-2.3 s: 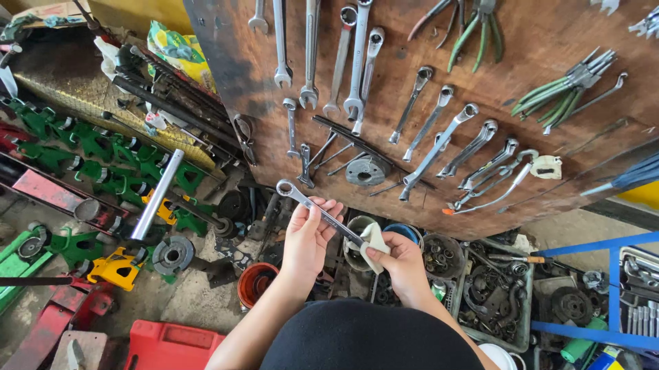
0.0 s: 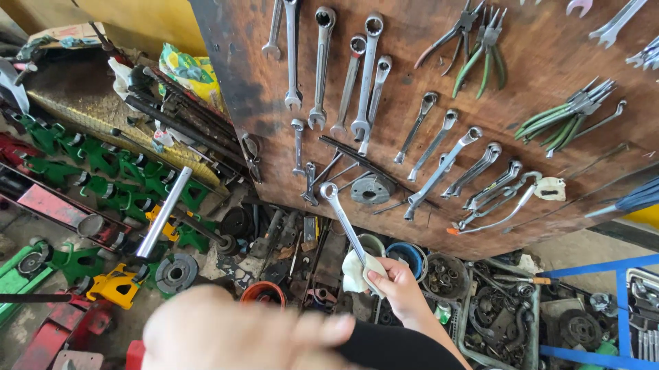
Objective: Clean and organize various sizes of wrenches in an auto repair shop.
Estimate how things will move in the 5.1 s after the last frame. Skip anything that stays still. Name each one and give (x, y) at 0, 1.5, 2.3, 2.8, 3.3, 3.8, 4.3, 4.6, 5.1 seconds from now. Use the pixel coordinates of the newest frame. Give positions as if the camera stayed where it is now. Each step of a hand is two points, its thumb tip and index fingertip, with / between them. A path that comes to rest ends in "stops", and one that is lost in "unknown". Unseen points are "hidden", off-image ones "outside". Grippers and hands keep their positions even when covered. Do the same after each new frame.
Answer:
silver combination wrench: (348, 228) (315, 225) (307, 231) (305, 231) (307, 238) (318, 231) (322, 227) (330, 216) (341, 204)
off-white cleaning cloth: (360, 273) (352, 268) (346, 268) (341, 272) (339, 277) (339, 282) (334, 268) (340, 261) (348, 249)
left hand: outside/(354, 357) (339, 249)/(349, 245) (333, 254)/(342, 251) (328, 255)/(340, 253) (332, 259)/(340, 240) (334, 265)/(341, 245) (331, 268)/(324, 256) (324, 252)/(324, 246) (341, 222)/(341, 218)
right hand: (368, 272)/(360, 269) (346, 270)/(345, 266) (339, 271)/(342, 266) (333, 271)/(332, 274) (330, 271)/(331, 277) (335, 264)/(330, 274) (332, 264)/(327, 261) (338, 255)/(333, 253) (346, 244)/(341, 238)

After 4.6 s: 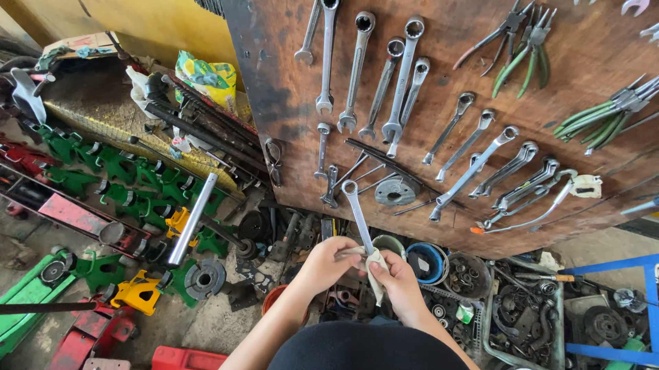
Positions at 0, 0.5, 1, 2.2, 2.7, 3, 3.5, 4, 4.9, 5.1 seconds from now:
silver combination wrench: (361, 224) (372, 211) (397, 158) outside outside outside hidden hidden outside (358, 5)
off-white cleaning cloth: (375, 269) (381, 257) (395, 208) (399, 77) (391, 35) (372, 15) outside outside (354, 75) (349, 106)
silver combination wrench: hidden hidden hidden hidden hidden hidden hidden hidden outside (337, 19)
left hand: (359, 261)/(358, 255) (374, 230)/(373, 225) (393, 173)/(391, 168) unknown
right hand: (372, 264)/(366, 261) (380, 252)/(372, 245) (392, 204)/(385, 199) (404, 64)/(398, 56) (395, 11)/(390, 3) outside outside outside (356, 40)/(346, 34) (357, 86)/(346, 80)

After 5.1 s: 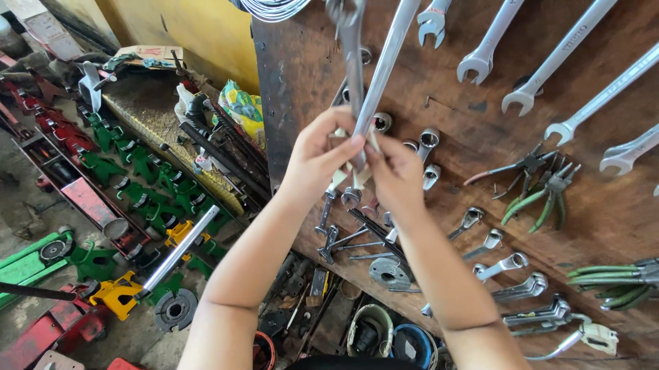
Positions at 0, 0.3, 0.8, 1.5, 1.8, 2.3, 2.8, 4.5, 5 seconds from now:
silver combination wrench: (383, 72) (384, 129) (347, 226) (357, 266) (352, 267) (350, 251) (352, 239) (348, 211) (350, 204)
off-white cleaning cloth: (355, 164) (363, 192) (348, 246) (374, 256) (371, 263) (401, 269) (390, 229) hidden (434, 66)
silver combination wrench: (354, 82) (341, 137) (311, 230) (346, 261) (348, 263) (347, 248) (349, 230) (340, 204) (343, 195)
silver combination wrench with red lettering: (436, 13) (436, 13) (436, 13) hidden hidden hidden hidden hidden (414, 9)
left hand: (360, 139)/(361, 129) (352, 182)/(347, 179) (327, 258)/(323, 257) (341, 301)/(338, 297) (346, 308)/(351, 300) (345, 294)/(350, 282) (344, 279)/(348, 264) (336, 251)/(340, 239) (337, 246)/(341, 233)
right hand: (367, 147)/(359, 138) (372, 184)/(360, 181) (363, 236)/(352, 229) (365, 265)/(360, 260) (374, 264)/(368, 259) (398, 243)/(405, 239) (380, 207)/(386, 198) unknown

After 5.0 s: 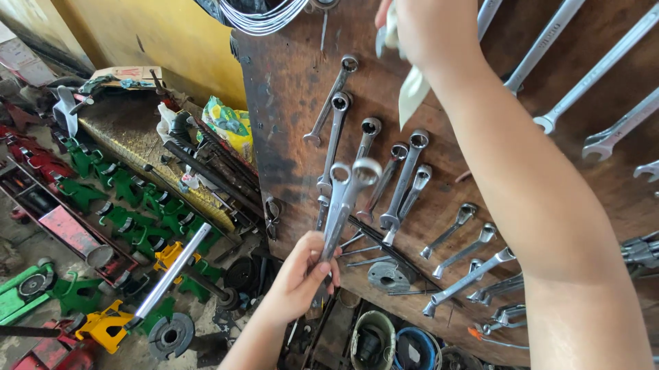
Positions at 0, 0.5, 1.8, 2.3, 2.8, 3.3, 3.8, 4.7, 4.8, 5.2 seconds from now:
silver combination wrench: (340, 221) (351, 66) (384, 9) (395, 12) (395, 12) (395, 12) hidden hidden hidden hidden
off-white cleaning cloth: (412, 82) (465, 253) (445, 331) (450, 336) (451, 337) (450, 345) outside (374, 366) outside outside
silver combination wrench: (333, 213) (341, 69) (374, 15) (381, 9) (383, 14) (368, 16) hidden hidden hidden hidden
silver combination wrench with red lettering: (387, 31) (505, 135) (431, 254) (434, 262) (436, 261) (437, 267) (429, 296) (349, 301) (348, 319) outside
left hand: (330, 264)/(333, 251) (340, 123)/(345, 109) outside (383, 8)/(387, 9) outside outside/(372, 5) unknown
right hand: outside/(386, 20) (472, 188)/(463, 189) (425, 298)/(418, 302) (428, 303)/(423, 308) (430, 303)/(424, 306) (432, 309)/(423, 312) (420, 337)/(413, 339) outside/(375, 332) (393, 363)/(401, 346) outside

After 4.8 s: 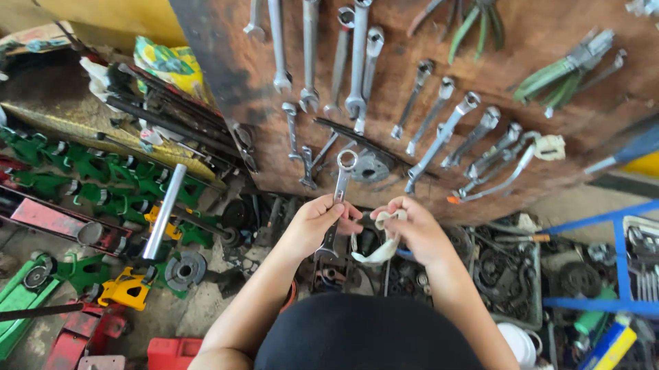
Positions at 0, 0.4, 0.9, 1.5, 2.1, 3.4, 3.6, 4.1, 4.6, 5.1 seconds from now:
off-white cleaning cloth: (381, 243) (429, 257) (483, 310) (505, 319) (484, 310) (492, 293) (490, 303) (502, 333) (523, 336) (478, 316)
silver combination wrench with red lettering: (338, 200) (391, 231) (445, 272) (467, 297) (455, 294) (466, 324) (464, 327) (472, 336) stops
left hand: (342, 205)/(346, 215) (401, 248)/(402, 252) (468, 299)/(453, 297) (487, 326)/(471, 324) (477, 324)/(455, 321) (479, 349)/(457, 346) (478, 352)/(455, 346) (480, 355)/(452, 348) (479, 352)/(450, 342) (472, 347)/(447, 345)
right hand: (385, 227)/(388, 213) (446, 238)/(441, 238) (494, 316)/(496, 304) (539, 309)/(531, 300) (495, 306)/(481, 292) (543, 353)/(550, 315) (569, 338)/(577, 319) (506, 331)/(496, 315) (516, 333)/(538, 322) (497, 314)/(493, 308)

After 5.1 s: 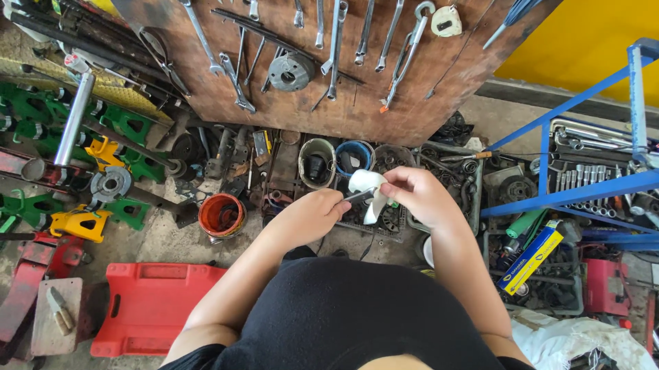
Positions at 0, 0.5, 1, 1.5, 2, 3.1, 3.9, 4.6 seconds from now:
off-white cleaning cloth: (370, 191) (362, 206) (368, 214) (377, 190) (377, 168) (411, 168) (398, 188) (381, 181)
silver combination wrench with red lettering: (352, 197) (350, 203) (357, 214) (359, 191) (358, 204) (348, 191) (371, 198) (359, 188)
left hand: (350, 207)/(334, 212) (346, 204)/(338, 217) (351, 221)/(340, 221) (354, 201)/(349, 214) (363, 193)/(358, 216) (341, 201)/(336, 219) (363, 205)/(352, 216) (352, 195)/(345, 207)
right hand: (384, 186)/(384, 184) (399, 177)/(373, 183) (368, 214)/(374, 216) (395, 169)/(380, 174) (383, 174)/(382, 163) (442, 176)/(423, 165) (396, 194)/(401, 171) (393, 190)/(403, 186)

